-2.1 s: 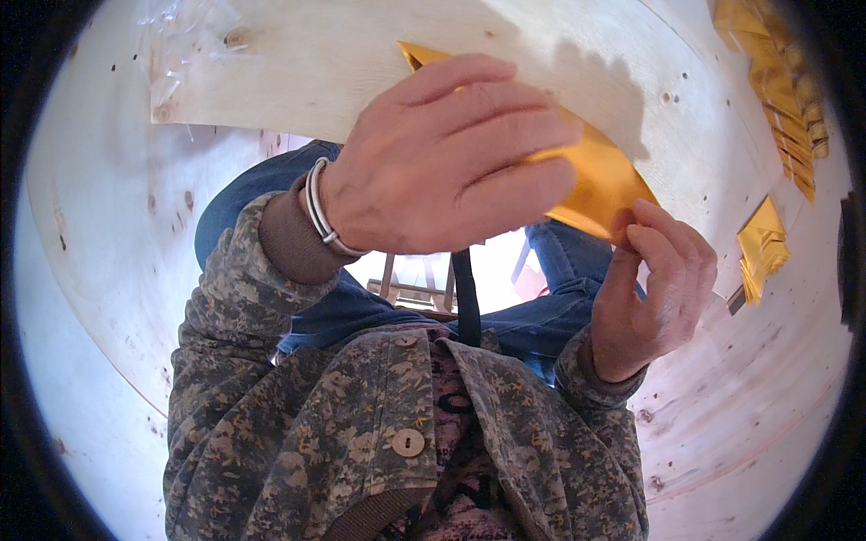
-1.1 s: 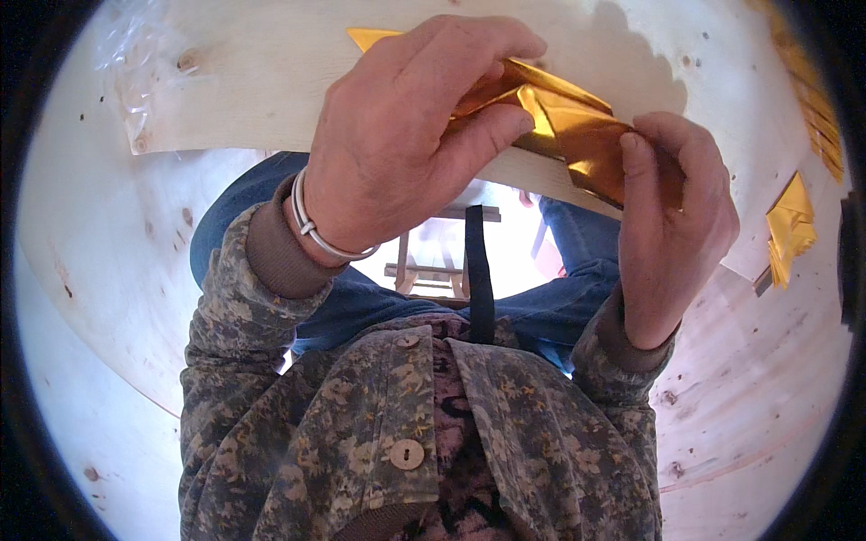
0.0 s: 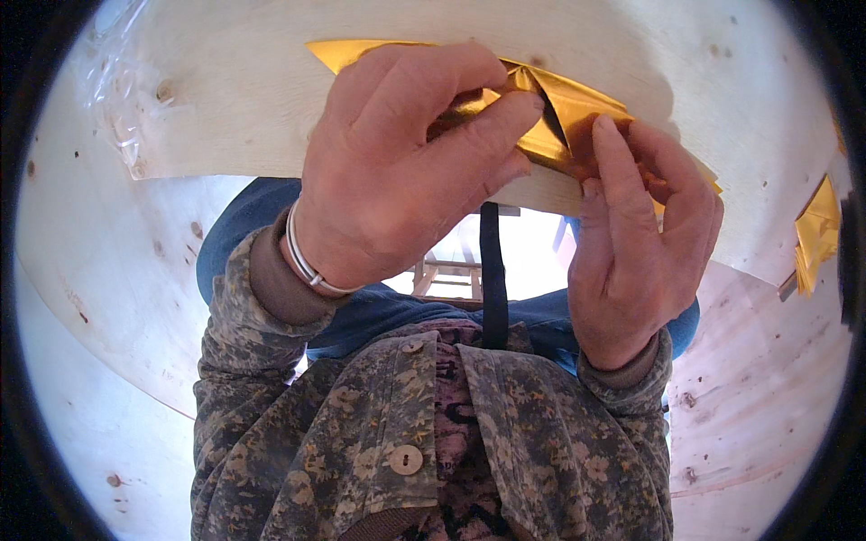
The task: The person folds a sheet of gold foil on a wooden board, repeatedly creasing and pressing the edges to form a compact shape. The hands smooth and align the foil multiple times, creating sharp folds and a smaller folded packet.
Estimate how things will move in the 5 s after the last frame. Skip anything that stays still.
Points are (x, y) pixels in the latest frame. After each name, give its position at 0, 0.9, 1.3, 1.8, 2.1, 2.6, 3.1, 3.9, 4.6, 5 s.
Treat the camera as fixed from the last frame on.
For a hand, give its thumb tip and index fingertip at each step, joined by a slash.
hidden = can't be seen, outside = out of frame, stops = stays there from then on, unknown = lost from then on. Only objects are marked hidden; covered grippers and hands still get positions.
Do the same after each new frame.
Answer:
left hand: (486, 153)/(523, 108) (474, 152)/(536, 94) (469, 146)/(532, 91) (476, 147)/(533, 92) (473, 148)/(533, 92) (476, 156)/(534, 90) (468, 151)/(528, 91) (473, 150)/(532, 87) (476, 156)/(534, 89) (485, 147)/(539, 86)
right hand: (597, 167)/(600, 123) (590, 172)/(587, 127) (583, 177)/(586, 128) (584, 176)/(583, 127) (584, 172)/(583, 124) (582, 174)/(581, 128) (580, 176)/(583, 126) (586, 172)/(583, 127) (584, 172)/(584, 127) (545, 200)/(581, 119)

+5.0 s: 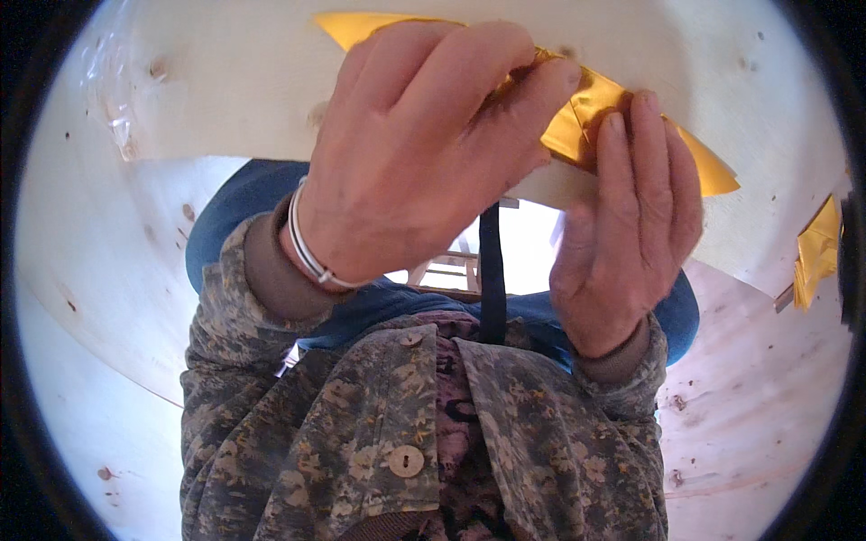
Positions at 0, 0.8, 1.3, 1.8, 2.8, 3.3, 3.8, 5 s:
gold foil sheet: (575, 111) (535, 59) (582, 54) (574, 54) (551, 60) (562, 31) (556, 52) (554, 91)
left hand: (498, 137)/(562, 77) (604, 252)/(646, 139) (603, 184)/(558, 50) (572, 155)/(528, 16) (505, 159)/(485, 63) (473, 126)/(541, 99) (495, 122)/(519, 113) (489, 133)/(507, 123)
right hand: (558, 196)/(600, 115) (526, 160)/(589, 78) (546, 137)/(614, 64) (543, 137)/(611, 58) (574, 91)/(612, 16) (564, 60)/outside (548, 84)/outside (566, 116)/(586, 19)

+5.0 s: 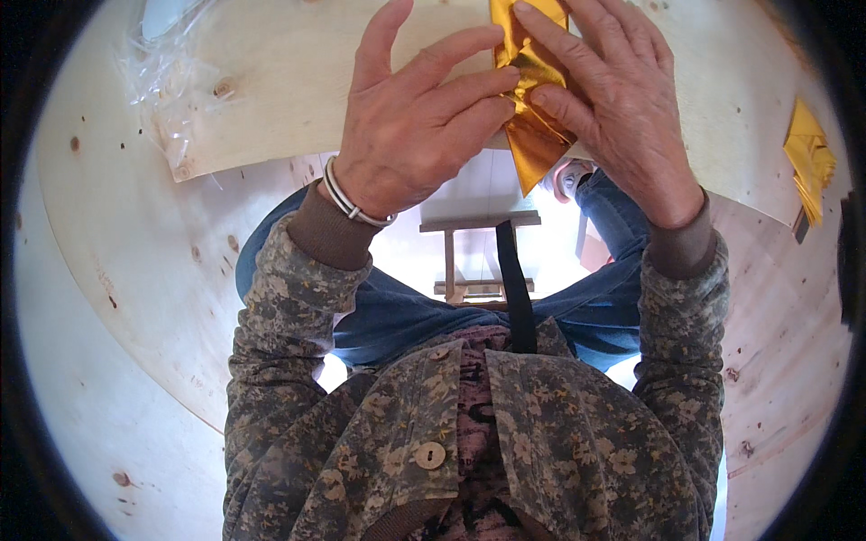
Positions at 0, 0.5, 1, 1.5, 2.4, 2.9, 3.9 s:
gold foil sheet: (530, 74) (530, 75) (534, 73) (531, 65) (529, 47) (522, 36) (528, 65)
left hand: (494, 117)/(504, 104) (492, 115)/(503, 102) (492, 104)/(509, 94) (491, 119)/(503, 96) (506, 116)/(508, 93) (513, 113)/(515, 90) (490, 109)/(501, 98)
right hand: (545, 92)/(536, 18) (544, 95)/(535, 17) (551, 88)/(542, 21) (543, 89)/(526, 18) (545, 83)/(520, 12) (519, 39)/outside outside

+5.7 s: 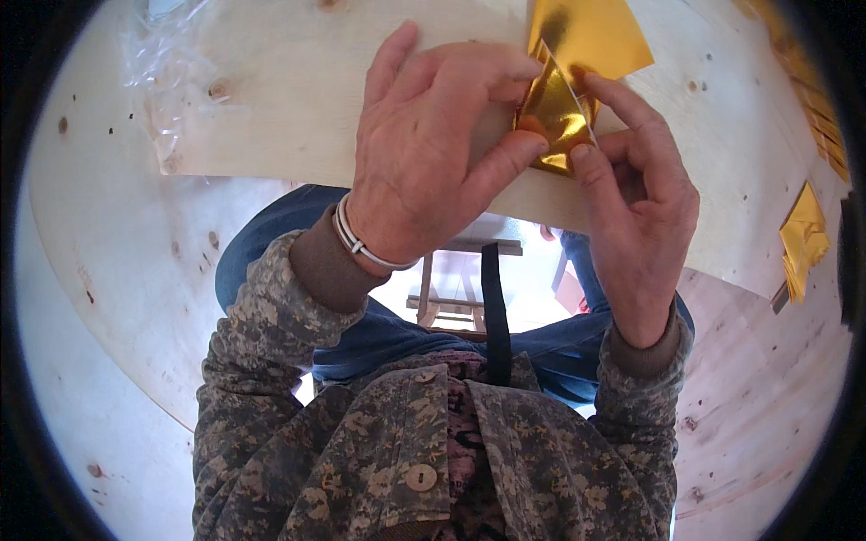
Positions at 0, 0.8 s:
left hand: (524, 139)/(524, 79) (523, 165)/(542, 103)

